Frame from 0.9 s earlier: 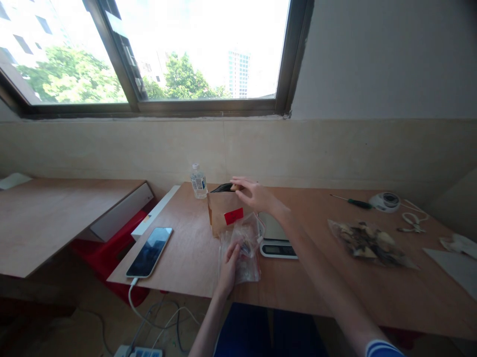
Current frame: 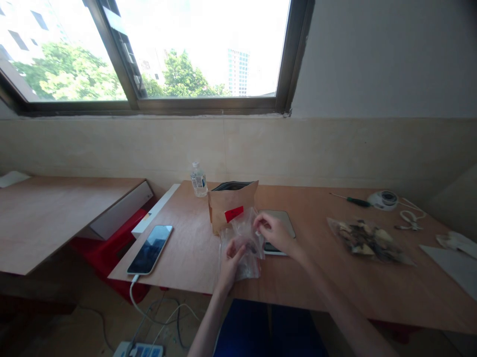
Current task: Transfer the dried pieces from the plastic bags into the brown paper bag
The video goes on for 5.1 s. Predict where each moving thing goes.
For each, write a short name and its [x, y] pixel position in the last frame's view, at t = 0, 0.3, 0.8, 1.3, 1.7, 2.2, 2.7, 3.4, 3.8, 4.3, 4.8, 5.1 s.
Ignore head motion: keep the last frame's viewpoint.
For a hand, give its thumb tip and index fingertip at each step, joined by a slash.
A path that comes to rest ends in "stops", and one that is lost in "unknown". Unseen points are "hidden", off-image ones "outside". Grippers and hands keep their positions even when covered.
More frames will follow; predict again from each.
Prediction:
clear zip plastic bag: [244, 234] [248, 238] [249, 233] [251, 238] [249, 237] [276, 234] [259, 254] [237, 254] stops
clear zip plastic bag: [370, 242] [370, 242] [370, 242] [370, 242] [370, 242] [370, 242] [370, 242] [370, 242] [370, 242] [370, 242] [373, 240] [390, 219]
dark dried pieces: hidden hidden [272, 218] [233, 187] hidden hidden hidden hidden hidden hidden hidden hidden
left hand: [245, 247]/[245, 238] [245, 248]/[242, 238] [248, 248]/[249, 243] [248, 249]/[250, 248] [248, 248]/[250, 247] [260, 249]/[257, 231] [255, 230]/[259, 231] [241, 241]/[244, 226] [238, 247]/[239, 232] [237, 248]/[242, 231] [242, 249]/[249, 235] [249, 237]/[252, 228]
right hand: [257, 226]/[255, 228] [249, 248]/[245, 245] [274, 217]/[266, 216] [236, 182]/[227, 180] [264, 200]/[255, 196] [293, 219]/[285, 221] [269, 233]/[260, 229] [244, 229]/[241, 224] [273, 237]/[267, 235] [351, 241]/[361, 235] [387, 238]/[387, 238] [405, 226]/[399, 222]

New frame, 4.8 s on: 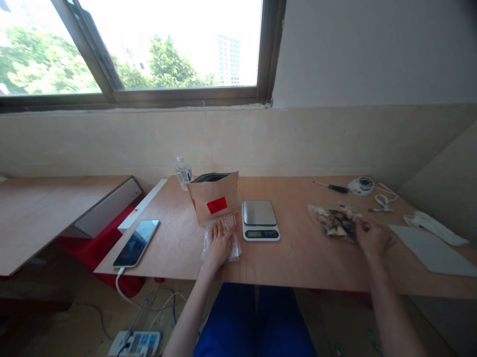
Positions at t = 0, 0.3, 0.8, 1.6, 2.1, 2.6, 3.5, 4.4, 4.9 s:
clear zip plastic bag: [344, 222] [352, 200] [248, 232] [236, 232] [251, 212] [216, 218] [216, 227] stops
bunch of pale and dark dried slices: hidden hidden hidden hidden hidden hidden [224, 225] [233, 208] [214, 173]
left hand: [226, 237]/[233, 224] [230, 226]/[234, 217] [246, 229]/[245, 233] [242, 230]/[242, 235] [237, 233]/[236, 222] [227, 229]/[219, 221] [229, 232]/[224, 228] [228, 234]/[228, 233] [226, 235]/[227, 235]
right hand: [358, 219]/[359, 220] [366, 207]/[364, 204] [263, 223]/[265, 218] [248, 230]/[244, 236] [273, 194]/[270, 199] [229, 220]/[224, 211] [226, 234]/[219, 221] [236, 212]/[230, 202] [210, 178]/[209, 164]

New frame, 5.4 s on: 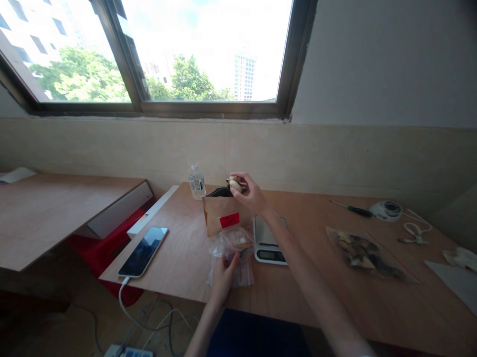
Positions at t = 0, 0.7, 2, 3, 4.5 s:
bunch of tan and dark dried pieces: hidden hidden [247, 245] [216, 186] [222, 191]
right hand: [231, 190]/[230, 177] [225, 191]/[224, 186] [247, 248]/[241, 250] [222, 190]/[216, 189] [226, 190]/[222, 188]

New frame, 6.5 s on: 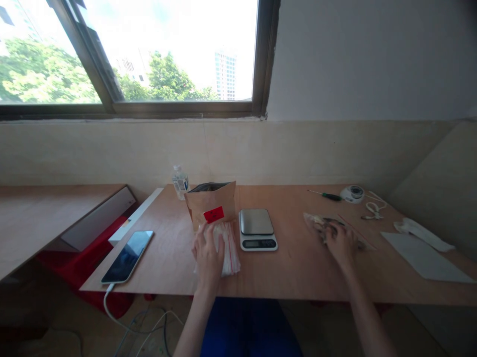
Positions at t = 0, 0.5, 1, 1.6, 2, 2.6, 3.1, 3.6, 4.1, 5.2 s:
clear zip plastic bag: [335, 232] hidden hidden [224, 243] [215, 250] [216, 253] [235, 239] [219, 235] [215, 242] [218, 233]
bunch of brown dried pieces: hidden hidden hidden hidden hidden hidden [238, 236] [230, 233] [229, 232] [235, 226]
left hand: [219, 236]/[213, 223] [226, 247]/[224, 235] [246, 247]/[251, 243] [229, 241]/[233, 244] [224, 246]/[228, 249] [226, 251]/[227, 257] [217, 245]/[224, 252] [222, 242]/[221, 228] [224, 240]/[222, 232] [224, 239]/[227, 236]

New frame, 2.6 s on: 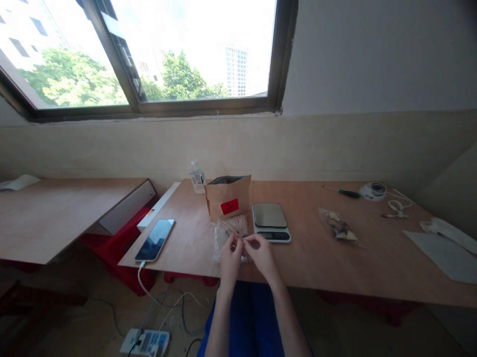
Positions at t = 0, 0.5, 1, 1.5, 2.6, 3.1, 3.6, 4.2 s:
clear zip plastic bag: [236, 238] [255, 223] [239, 221] [233, 229] [236, 222] [239, 216] stops
bunch of brown dried pieces: hidden [255, 226] [247, 222] [245, 222] [250, 217] [238, 171] [224, 178] [230, 174]
left hand: [242, 239]/[243, 245] [235, 232]/[241, 239] [239, 231]/[238, 218] [240, 230]/[237, 223] [240, 228]/[242, 226] stops
right hand: [244, 240]/[243, 243] [275, 207]/[275, 211] [252, 200]/[254, 198] [240, 231]/[234, 221] [251, 214]/[249, 211] [243, 170]/[242, 166] [226, 181]/[220, 180] [234, 167]/[231, 167]

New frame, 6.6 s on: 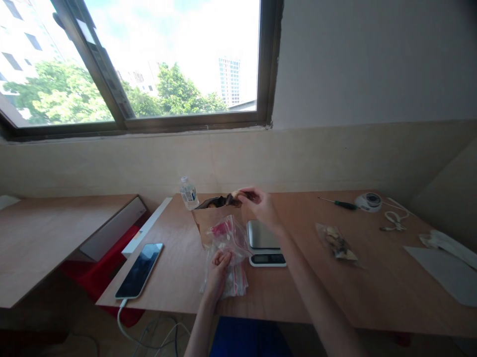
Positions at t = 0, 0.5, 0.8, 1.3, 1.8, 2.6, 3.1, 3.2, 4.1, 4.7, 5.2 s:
clear zip plastic bag: [228, 240] [224, 240] [224, 239] [226, 238] [253, 241] [230, 264] [224, 271] stops
clear zip plastic bag: [338, 244] [338, 244] [338, 244] [338, 244] [338, 244] [338, 244] [339, 245] [341, 248] [243, 275] [248, 274] [247, 272]
small bunch of dried slices: [238, 195] [215, 204] hidden hidden hidden hidden hidden hidden hidden hidden hidden
left hand: [230, 255]/[228, 253] [230, 255]/[230, 250] [230, 255]/[230, 250] [230, 255]/[231, 252] [232, 256]/[232, 248] [217, 249]/[220, 251] [236, 264]/[234, 250] [237, 265]/[235, 251] [248, 266]/[244, 278] [252, 270]/[251, 278] [250, 267]/[252, 277]
right hand: [240, 197]/[239, 192] [214, 205]/[211, 208] [221, 207]/[215, 203] [239, 229]/[240, 215] [264, 227]/[259, 231] [278, 245]/[272, 246] [340, 257]/[340, 246] [341, 256]/[342, 249] [252, 274]/[249, 268] [257, 276]/[252, 274] [257, 274]/[253, 270]

